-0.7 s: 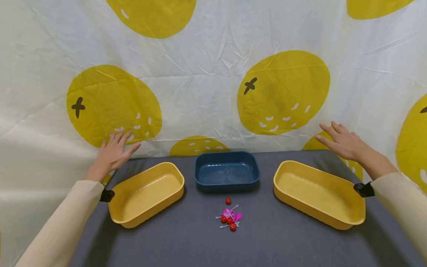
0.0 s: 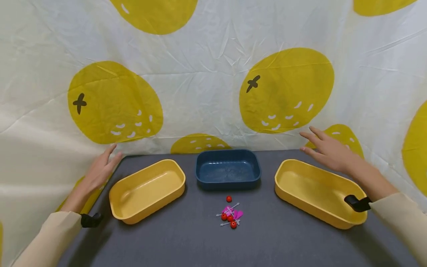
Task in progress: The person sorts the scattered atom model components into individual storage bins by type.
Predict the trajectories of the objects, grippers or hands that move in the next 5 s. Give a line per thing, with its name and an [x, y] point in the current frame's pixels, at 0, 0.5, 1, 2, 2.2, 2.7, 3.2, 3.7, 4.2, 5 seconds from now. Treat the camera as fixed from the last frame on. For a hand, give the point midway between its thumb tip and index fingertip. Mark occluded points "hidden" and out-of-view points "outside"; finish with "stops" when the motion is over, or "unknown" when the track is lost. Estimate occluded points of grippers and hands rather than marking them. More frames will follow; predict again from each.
left hand: [121, 149] [121, 170] [124, 181] [129, 177] stops
right hand: [305, 142] [276, 162] [259, 182] [243, 205] [242, 206] [241, 207] [242, 207] [243, 208] [244, 206] [242, 202]

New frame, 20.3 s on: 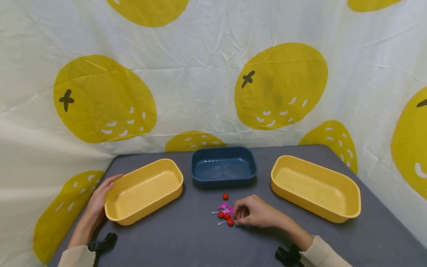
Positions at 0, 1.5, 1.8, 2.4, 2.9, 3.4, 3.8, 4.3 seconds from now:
thin gray bond stick: [230, 214] [226, 214] [226, 212] [226, 208] [226, 204] [225, 201] [219, 197] [215, 190]
right hand: [239, 224] [240, 220] [239, 217] [239, 212] [238, 208] [238, 206] [232, 202] [228, 195]

